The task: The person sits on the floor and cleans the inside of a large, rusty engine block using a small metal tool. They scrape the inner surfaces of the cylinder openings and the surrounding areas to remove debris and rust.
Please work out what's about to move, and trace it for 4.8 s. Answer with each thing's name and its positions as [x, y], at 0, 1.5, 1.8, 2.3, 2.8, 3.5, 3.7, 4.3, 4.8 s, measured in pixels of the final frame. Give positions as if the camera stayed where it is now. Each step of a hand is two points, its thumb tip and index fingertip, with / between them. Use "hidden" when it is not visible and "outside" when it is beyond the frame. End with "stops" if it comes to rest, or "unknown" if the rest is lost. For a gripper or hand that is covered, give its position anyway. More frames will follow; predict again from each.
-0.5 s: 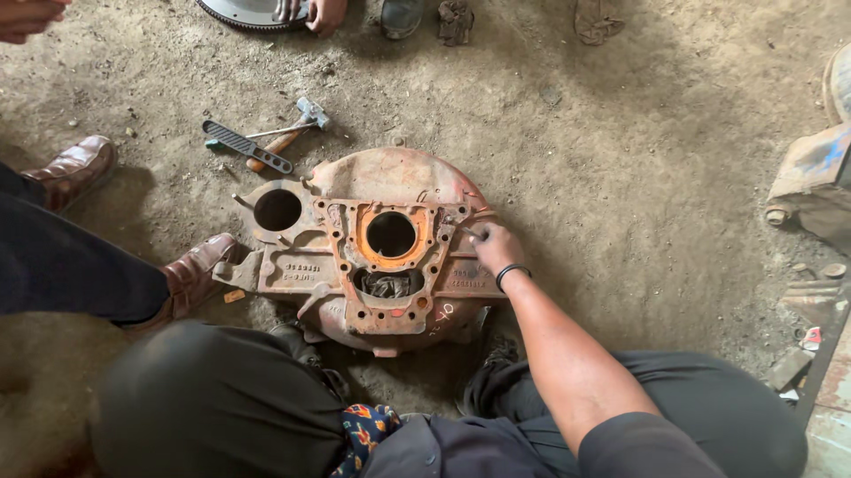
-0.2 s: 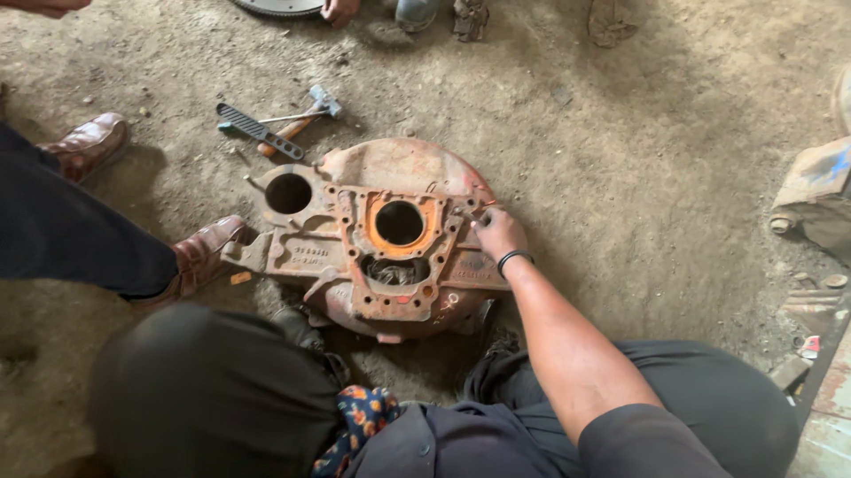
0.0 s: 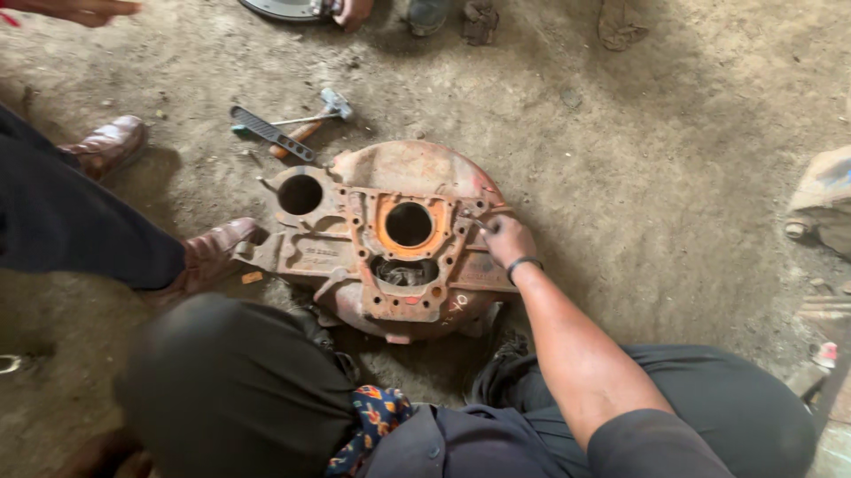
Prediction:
small metal scraping tool: [479, 223] [469, 237] [469, 236] [473, 232] [475, 242] [471, 237] [469, 235] [466, 230] [470, 224]
left hand: [188, 399]/[180, 389] [240, 288]/[235, 242] [403, 242]/[405, 218] [447, 300]/[444, 242] [449, 295]/[444, 241] [447, 299]/[444, 241] [450, 295]/[445, 241] [448, 302]/[445, 240] [448, 302]/[443, 239]
right hand: [482, 232]/[491, 233] [474, 242]/[468, 233] [478, 244]/[470, 237] [483, 237]/[473, 224] [484, 240]/[477, 230] [483, 234]/[476, 226] [484, 234]/[478, 224] [473, 235]/[466, 225] [476, 234]/[464, 221]

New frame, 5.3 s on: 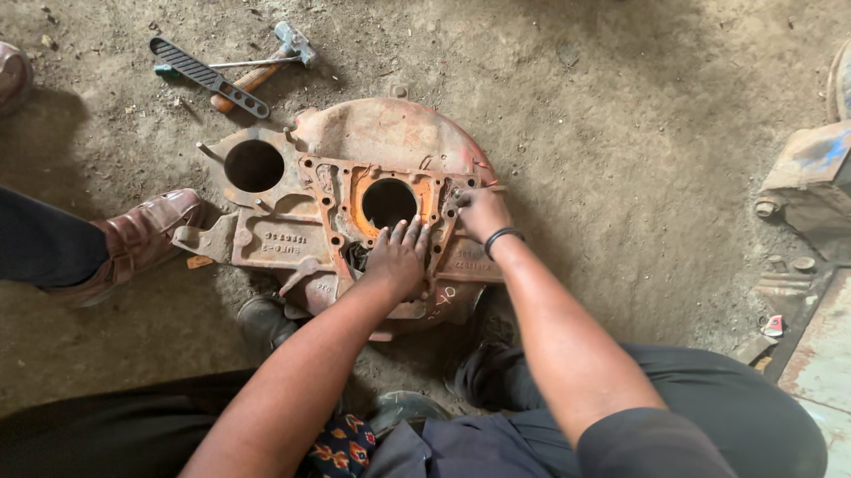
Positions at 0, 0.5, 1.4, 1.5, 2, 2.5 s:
small metal scraping tool: [457, 198] [451, 199] [455, 202] [450, 210] [446, 214] [453, 227]
left hand: [426, 289]/[423, 226] [426, 289]/[424, 225] [424, 277]/[423, 224] [425, 267]/[426, 222] [424, 275]/[422, 223] [428, 289]/[422, 226]
right hand: [465, 211]/[454, 203] [463, 210]/[455, 203] [462, 214]/[457, 205] [457, 220]/[452, 212] [453, 225]/[448, 215] [458, 231]/[454, 223]

